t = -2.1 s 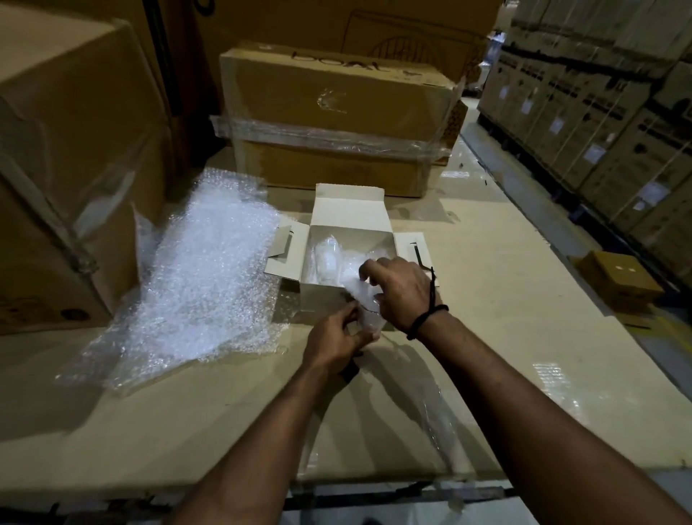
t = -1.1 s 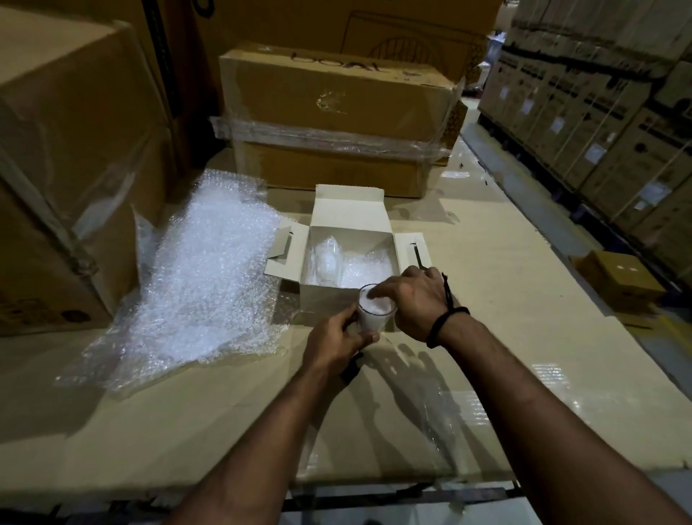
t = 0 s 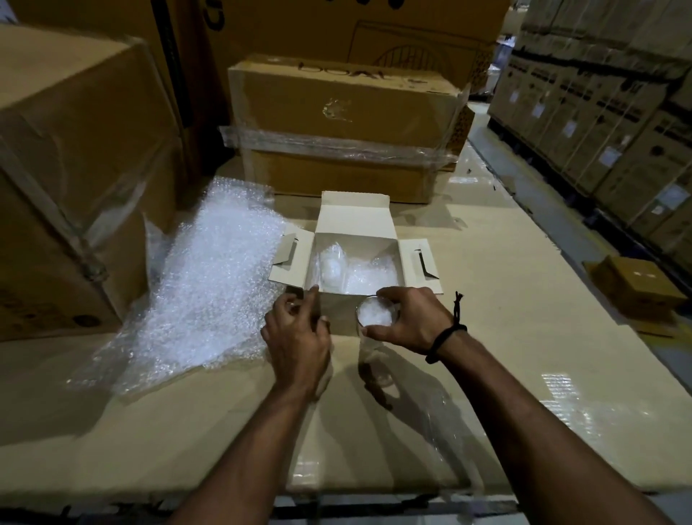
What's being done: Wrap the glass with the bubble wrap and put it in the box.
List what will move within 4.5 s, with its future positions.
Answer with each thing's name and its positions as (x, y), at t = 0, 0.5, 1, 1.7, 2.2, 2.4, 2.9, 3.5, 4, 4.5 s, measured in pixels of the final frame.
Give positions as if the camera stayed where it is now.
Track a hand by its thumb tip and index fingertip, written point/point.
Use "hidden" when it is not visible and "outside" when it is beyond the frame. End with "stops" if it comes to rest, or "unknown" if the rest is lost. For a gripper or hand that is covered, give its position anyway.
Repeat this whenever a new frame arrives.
clear drinking glass: (375, 317) (373, 265) (377, 282) (377, 285) (375, 276) stops
small bubble wrap wad: (374, 314) (372, 266) (376, 284) stops
bubble wrap sheet: (211, 290) (211, 290) (211, 290) (211, 290) (211, 290) (211, 290) (210, 293) (212, 297) (210, 327) (333, 361)
left hand: (321, 322)/(314, 288) (320, 318)/(314, 287) (320, 317)/(315, 288) (319, 317)/(316, 285) (308, 314)/(303, 287) (257, 310)/(253, 299) (215, 310)/(218, 313) (207, 290)/(192, 301) (212, 325)/(214, 339) (283, 350)/(275, 349)
right hand: (363, 328)/(377, 293) (372, 283)/(367, 244) (365, 259)/(377, 261) (367, 274)/(382, 268) (356, 283)/(359, 287) (305, 348)/(309, 331) (283, 356)/(293, 325) (282, 357)/(283, 333) (280, 364)/(274, 363) (435, 341)/(407, 347)

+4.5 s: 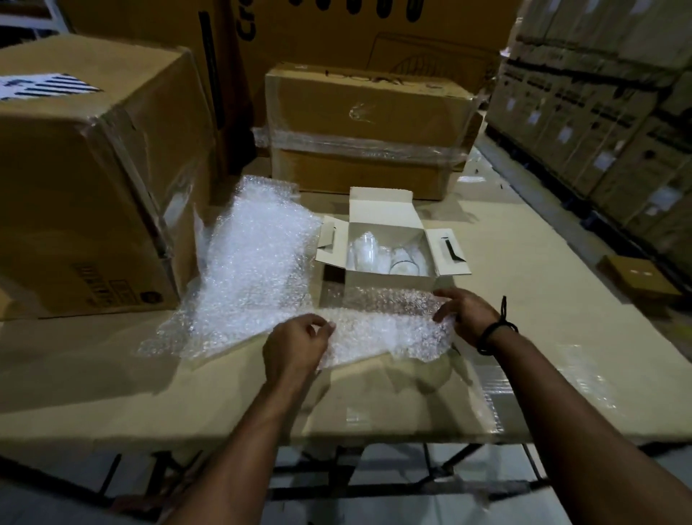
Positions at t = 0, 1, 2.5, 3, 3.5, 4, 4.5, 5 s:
bubble wrap sheet: (378, 328) (391, 345) (431, 340) (431, 343) (430, 346) (418, 327) (412, 323) (400, 333)
left hand: (331, 321)/(322, 322) (347, 350)/(314, 352) (375, 334)/(385, 322) (390, 331)/(363, 319) (393, 324)/(393, 323) (379, 327)/(364, 317) (355, 325)/(358, 332) (372, 325)/(375, 275)
right hand: (463, 314)/(437, 321) (412, 353)/(414, 319) (460, 342)/(459, 320) (456, 315)/(459, 301) (435, 319)/(424, 276) (429, 315)/(441, 320) (436, 304)/(437, 308) (422, 346)/(419, 330)

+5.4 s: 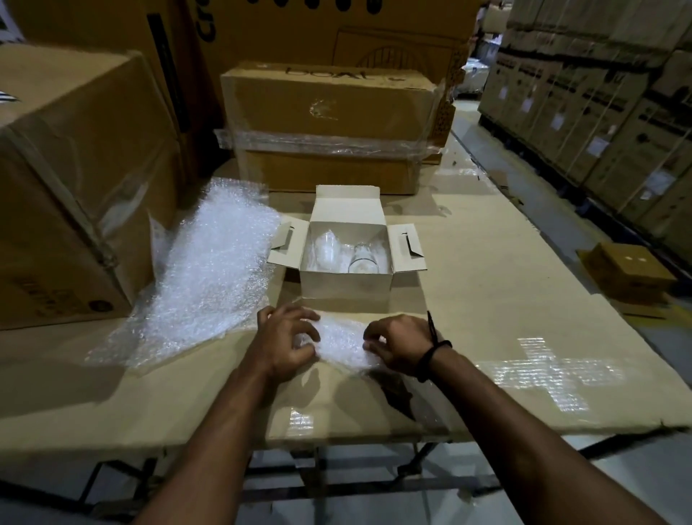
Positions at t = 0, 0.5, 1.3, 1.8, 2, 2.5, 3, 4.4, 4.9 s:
bubble wrap sheet: (342, 342) (347, 348) (343, 331) (353, 341) (354, 328) (352, 224) (353, 232) (350, 239) (348, 237)
left hand: (314, 346)/(317, 344) (332, 357)/(333, 320) (298, 338)/(306, 322) (312, 342)/(324, 332) (312, 332)/(324, 317) (313, 229)/(311, 218) (319, 231)/(330, 227) (325, 242)/(332, 237) (319, 245)/(328, 227)
right hand: (361, 341)/(361, 335) (370, 385)/(380, 352) (380, 347)/(380, 334) (400, 352)/(388, 348) (400, 326)/(390, 326) (391, 222)/(388, 219) (385, 223)/(378, 224) (385, 240)/(368, 237) (382, 235)/(374, 238)

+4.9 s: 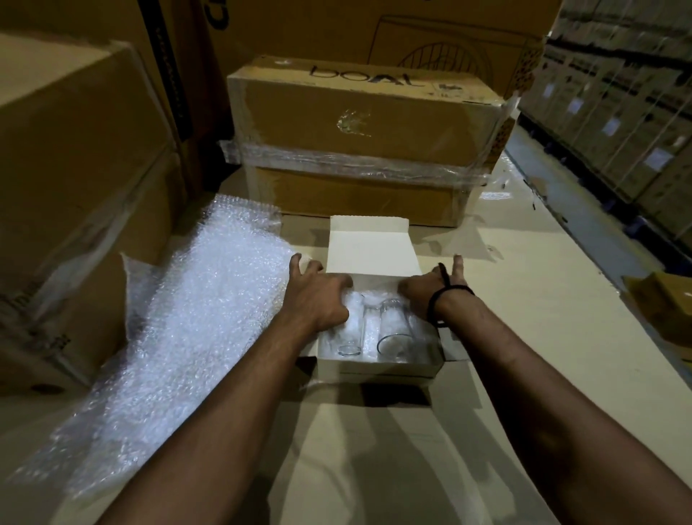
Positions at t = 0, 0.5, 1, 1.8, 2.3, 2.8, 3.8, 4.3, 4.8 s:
bubble wrap sheet: (200, 336) (200, 336) (200, 336) (206, 338) (202, 325) (221, 345) (206, 410) (395, 488) (394, 448)
left hand: (337, 310)/(350, 282) (336, 315)/(347, 289) (226, 345)/(219, 326) (229, 374)/(213, 364) (170, 357)/(175, 364) (213, 363)/(200, 325) (253, 470)/(237, 479) outside/(359, 484) (380, 500)/(371, 454)
right hand: (420, 298)/(408, 296) (428, 321)/(409, 308) (345, 335)/(341, 323) (257, 421)/(271, 396) (254, 416)/(266, 377) (254, 419)/(270, 388) (257, 398)/(278, 420) (420, 418)/(411, 436) (412, 469)/(425, 417)

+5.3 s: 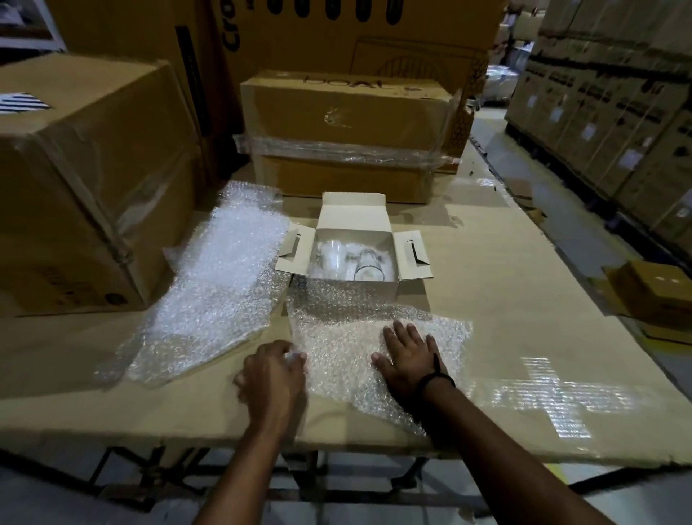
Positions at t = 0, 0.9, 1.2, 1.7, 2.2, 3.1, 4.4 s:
bubble wrap sheet: (368, 352) (418, 363) (407, 369) (409, 372) (358, 350) (360, 352) (347, 332)
left hand: (296, 356)/(292, 352) (363, 412)/(388, 378) (356, 400)/(380, 366) (382, 377)/(356, 369) (311, 334)/(336, 308) (341, 345)/(350, 327) (305, 328)/(314, 310)
right hand: (376, 350)/(386, 324) (449, 337)/(468, 317) (424, 340)/(436, 305) (401, 351)/(405, 337) (399, 320)/(368, 272) (368, 365)/(382, 354) (402, 345)/(389, 332)

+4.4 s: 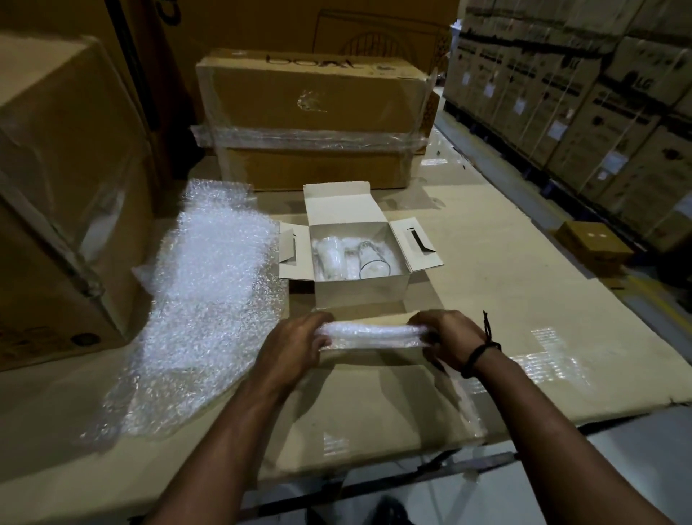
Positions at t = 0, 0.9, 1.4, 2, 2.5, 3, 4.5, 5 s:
bubble wrap sheet: (371, 334) (369, 271) (366, 270) (380, 272) (366, 275) (360, 278) (351, 277) hidden
left hand: (326, 337)/(334, 316) (332, 285)/(348, 270) (337, 277)/(348, 264) (361, 297)/(376, 293) (341, 289)/(342, 292) (328, 277)/(317, 271) (313, 261)/(312, 259) (242, 314)/(238, 301)
right hand: (426, 338)/(410, 327) (408, 260)/(390, 268) (408, 256)/(394, 251) (406, 264)/(388, 277) (408, 266)/(384, 275) (388, 279)/(396, 268) (373, 255)/(377, 246) (288, 345)/(294, 325)

